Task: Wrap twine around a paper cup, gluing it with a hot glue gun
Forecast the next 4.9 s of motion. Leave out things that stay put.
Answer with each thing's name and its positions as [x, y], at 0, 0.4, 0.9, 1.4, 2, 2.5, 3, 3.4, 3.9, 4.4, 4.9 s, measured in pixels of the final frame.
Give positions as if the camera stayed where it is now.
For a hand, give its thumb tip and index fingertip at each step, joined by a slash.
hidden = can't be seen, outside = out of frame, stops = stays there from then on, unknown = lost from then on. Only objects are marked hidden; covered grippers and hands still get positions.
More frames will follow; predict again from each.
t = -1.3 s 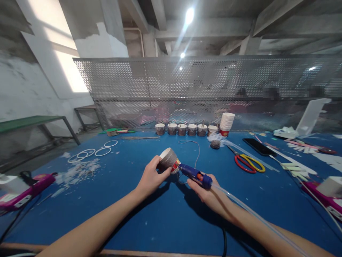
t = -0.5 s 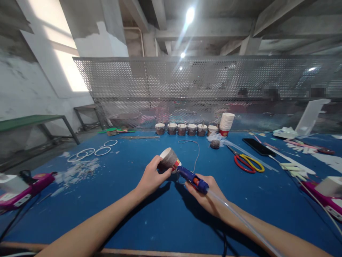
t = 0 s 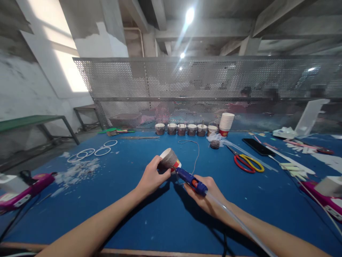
twine-wrapped paper cup: [170, 161] [170, 161] [170, 162] [170, 161] [170, 161] [171, 162] [171, 162] [170, 162] [176, 163] [179, 171] [179, 172]
blue hot glue gun: [192, 181] [196, 174] [197, 172] [195, 176] [194, 178] [200, 169] [190, 181] [200, 168] [196, 165] stops
right hand: [186, 184]/[193, 191] [188, 178]/[199, 188] [189, 177]/[199, 188] [189, 181]/[199, 190] [188, 183]/[196, 192] [190, 174]/[200, 185] [185, 185]/[193, 193] [189, 174]/[196, 180] [185, 174]/[190, 173] [190, 172]/[192, 172] [190, 171]/[192, 171]

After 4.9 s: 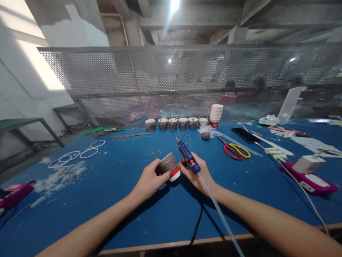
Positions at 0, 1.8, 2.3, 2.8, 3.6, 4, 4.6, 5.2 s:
twine-wrapped paper cup: [170, 167] hidden [165, 162] [162, 162] [158, 156] [159, 156] [160, 157] [160, 159]
blue hot glue gun: [189, 157] [198, 147] [196, 148] [195, 147] [193, 147] [193, 147] stops
strand of gray twine: [190, 146] [185, 168] [184, 163] [183, 165] [182, 163] [182, 164] stops
right hand: [180, 165]/[183, 165] [188, 152]/[189, 155] [188, 149]/[189, 150] [188, 150]/[189, 148] [186, 149]/[188, 154] [188, 150]/[190, 156] stops

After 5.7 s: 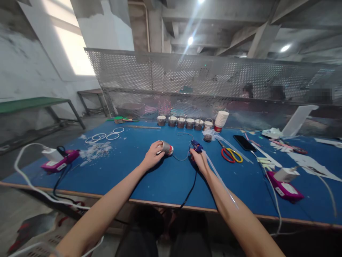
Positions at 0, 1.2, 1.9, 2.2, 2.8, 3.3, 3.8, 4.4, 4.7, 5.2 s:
twine-wrapped paper cup: [166, 148] [172, 157] [172, 156] [172, 156] [166, 150] stops
blue hot glue gun: [196, 146] [184, 151] [187, 150] [183, 152] [200, 145] [196, 147] [186, 151] [186, 151] [195, 149] [197, 148]
strand of gray twine: [185, 158] [192, 139] [192, 138] [192, 139] [184, 152] [177, 150] stops
left hand: [163, 152]/[167, 150] [169, 158]/[170, 162] [167, 157]/[167, 159] [168, 158]/[169, 160] [164, 153]/[164, 156] [165, 152]/[164, 150] [176, 160]/[177, 157] [160, 146]/[160, 154] [131, 134]/[132, 142] [98, 146]/[98, 147]
right hand: [190, 148]/[191, 153] [178, 155]/[180, 156] [179, 154]/[180, 153] [177, 156]/[179, 157] [190, 147]/[193, 149] [187, 149]/[190, 149] [176, 155]/[179, 157] [176, 155]/[179, 157] [185, 150]/[189, 152] [187, 150]/[191, 152]

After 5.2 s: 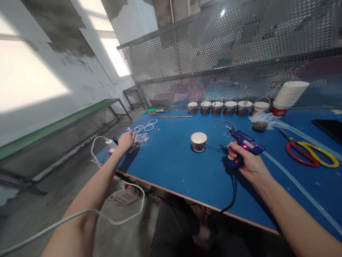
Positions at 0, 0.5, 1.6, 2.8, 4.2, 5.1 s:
twine-wrapped paper cup: [199, 142] [199, 142] [206, 141] [196, 133] stops
blue hot glue gun: [245, 142] [240, 141] [226, 137] [218, 148] stops
strand of gray twine: [215, 147] [215, 147] [239, 128] [233, 134] stops
left hand: [138, 136]/[138, 137] [170, 139]/[173, 134] [203, 143]/[202, 140] [197, 139]/[194, 136] [196, 142]/[194, 140] [194, 143]/[195, 138]
right hand: [229, 144]/[234, 146] [222, 142]/[229, 144] [217, 144]/[216, 140] [212, 151]/[217, 156] [212, 151]/[218, 158] [213, 150]/[219, 158]

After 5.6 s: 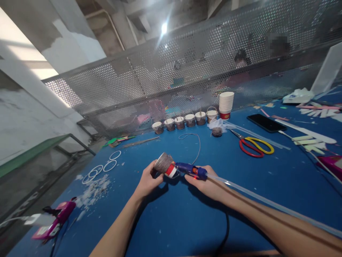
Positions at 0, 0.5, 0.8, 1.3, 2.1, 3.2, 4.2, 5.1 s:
twine-wrapped paper cup: [166, 165] [166, 165] [166, 166] [167, 166] [168, 165] [177, 172] [177, 175] [178, 175]
left hand: [165, 175]/[165, 164] [163, 176]/[165, 168] [163, 176]/[163, 171] [163, 176]/[164, 172] [168, 173]/[167, 169] [177, 179]/[179, 171] [179, 181]/[176, 178] [175, 178]/[174, 180]
right hand: [187, 176]/[196, 182] [187, 176]/[197, 183] [187, 177]/[197, 184] [188, 175]/[199, 183] [186, 181]/[196, 188] [187, 176]/[191, 176] stops

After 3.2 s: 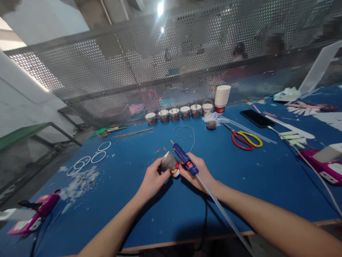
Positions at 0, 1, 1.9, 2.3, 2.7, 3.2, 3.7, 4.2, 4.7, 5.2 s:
left hand: [169, 170]/[172, 163] [171, 173]/[169, 170] [168, 169]/[166, 171] [165, 164]/[165, 169] [166, 164]/[167, 168] [168, 165]/[170, 165] [174, 172]/[174, 163] [173, 173]/[170, 166] [171, 173]/[168, 167] [164, 165]/[164, 171]

